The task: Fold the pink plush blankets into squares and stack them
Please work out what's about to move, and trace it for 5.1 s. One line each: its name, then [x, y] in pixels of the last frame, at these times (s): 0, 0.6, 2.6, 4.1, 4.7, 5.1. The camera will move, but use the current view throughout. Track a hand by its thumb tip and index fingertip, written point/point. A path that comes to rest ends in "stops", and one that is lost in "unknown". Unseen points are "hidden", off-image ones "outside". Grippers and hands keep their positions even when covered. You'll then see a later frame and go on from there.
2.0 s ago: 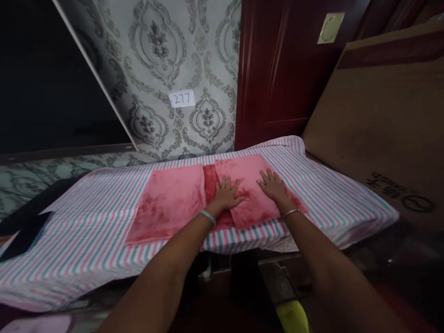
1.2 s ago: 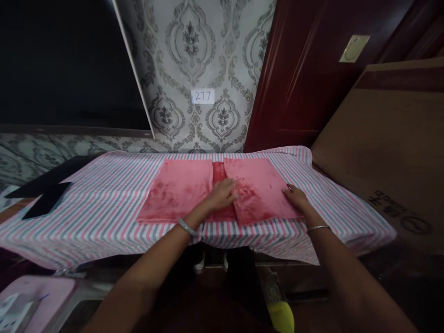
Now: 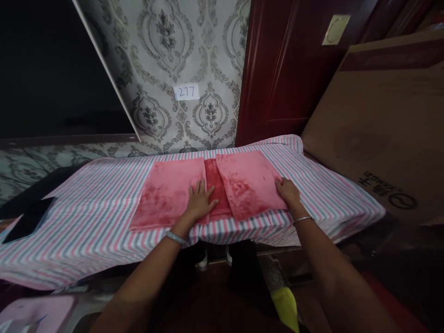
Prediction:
pink plush blanket: [215, 189] [214, 188] [182, 192] [184, 190] [205, 195] [208, 196]
left hand: [217, 200]/[213, 187] [228, 210]/[230, 194] [155, 182]/[154, 183] unknown
right hand: [277, 181]/[279, 182] [277, 180]/[279, 179] [228, 188]/[229, 185] [231, 173]/[231, 166] [260, 213]/[261, 208] [247, 208]/[252, 200]

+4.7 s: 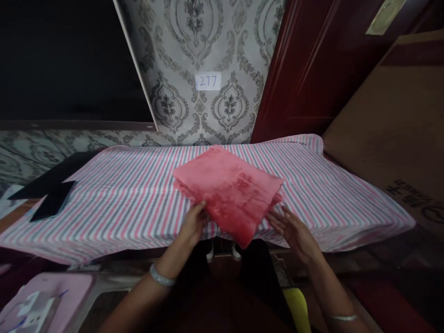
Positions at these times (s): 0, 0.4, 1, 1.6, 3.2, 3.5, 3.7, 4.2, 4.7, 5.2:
pink plush blanket: [229, 190] [229, 190] [228, 187] [215, 189] [215, 189] [213, 189] [210, 186] [205, 191] [202, 191] [202, 189]
left hand: [205, 200]/[204, 198] [176, 168]/[178, 173] [182, 161]/[178, 159] [171, 208]/[168, 209] [178, 199]/[171, 193] [185, 198]/[178, 189] [176, 189]/[167, 177] [175, 184]/[162, 168] [220, 179]/[218, 167] [218, 177]/[216, 167]
right hand: [282, 212]/[280, 207] [268, 206]/[271, 198] unknown

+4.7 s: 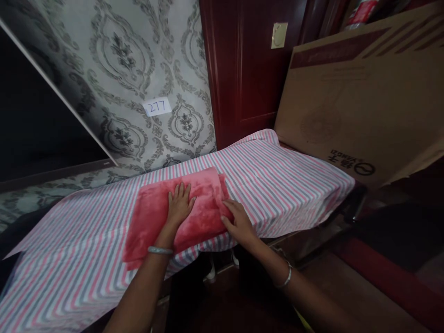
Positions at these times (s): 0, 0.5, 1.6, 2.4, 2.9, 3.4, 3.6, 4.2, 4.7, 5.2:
left hand: [193, 197]/[190, 185] [190, 195]/[188, 186] [210, 183]/[210, 183] [207, 183]/[207, 181] [207, 183]/[210, 181] [209, 184]/[211, 183] [209, 184]/[211, 183] [208, 183]/[210, 182] [210, 187]/[215, 185] [213, 188]/[222, 186]
right hand: [222, 216]/[218, 202] [225, 212]/[225, 197] [225, 183]/[226, 178] [209, 178]/[209, 172] unknown

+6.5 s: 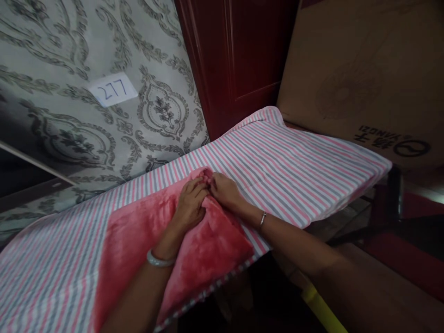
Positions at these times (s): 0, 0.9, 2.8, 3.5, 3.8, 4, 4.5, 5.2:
left hand: [204, 202]/[213, 194] [200, 203]/[210, 191] [210, 198]/[215, 193] [211, 196]/[214, 178] [201, 199]/[201, 180] [175, 204]/[170, 190] [153, 220]/[143, 208] [156, 220]/[146, 208]

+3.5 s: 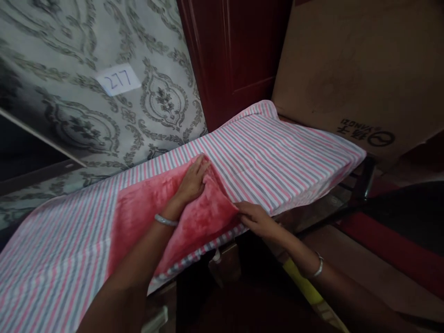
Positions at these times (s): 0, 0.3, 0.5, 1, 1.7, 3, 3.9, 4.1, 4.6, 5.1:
left hand: [206, 178]/[209, 163] [198, 180]/[198, 164] [174, 184]/[170, 173] [155, 198]/[146, 189] [158, 199]/[149, 189] [196, 236]/[185, 214] [155, 251]/[141, 237] [153, 250]/[139, 236] [199, 240]/[192, 217] [202, 240]/[196, 218]
right hand: [240, 216]/[227, 217] [231, 198]/[219, 187] [177, 192]/[173, 171] [193, 175]/[197, 165] [196, 175]/[199, 165] [204, 224]/[197, 205] [202, 223]/[196, 207] [203, 220]/[196, 204] [165, 196]/[159, 185] [168, 195]/[163, 183]

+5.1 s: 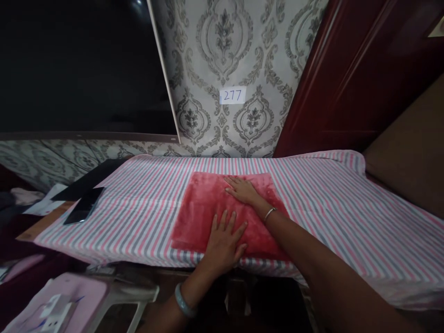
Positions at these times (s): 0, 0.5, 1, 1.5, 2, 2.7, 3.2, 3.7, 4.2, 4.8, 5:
left hand: [244, 245]/[247, 223] [228, 241]/[230, 219] [220, 244]/[223, 224] [221, 244]/[222, 225] [220, 242]/[222, 223] [218, 236]/[219, 217] [264, 191]/[269, 180] [265, 191]/[267, 180] [266, 191]/[268, 178] [243, 191]/[246, 180] [242, 191]/[245, 180]
right hand: [225, 190]/[224, 178] [217, 187]/[216, 176] [205, 191]/[205, 180] [199, 188]/[199, 177] [192, 191]/[191, 180] [245, 229]/[244, 209] [243, 232]/[244, 209] [243, 235]/[245, 209] [248, 231]/[247, 210] [234, 238]/[226, 219] [234, 237]/[226, 219]

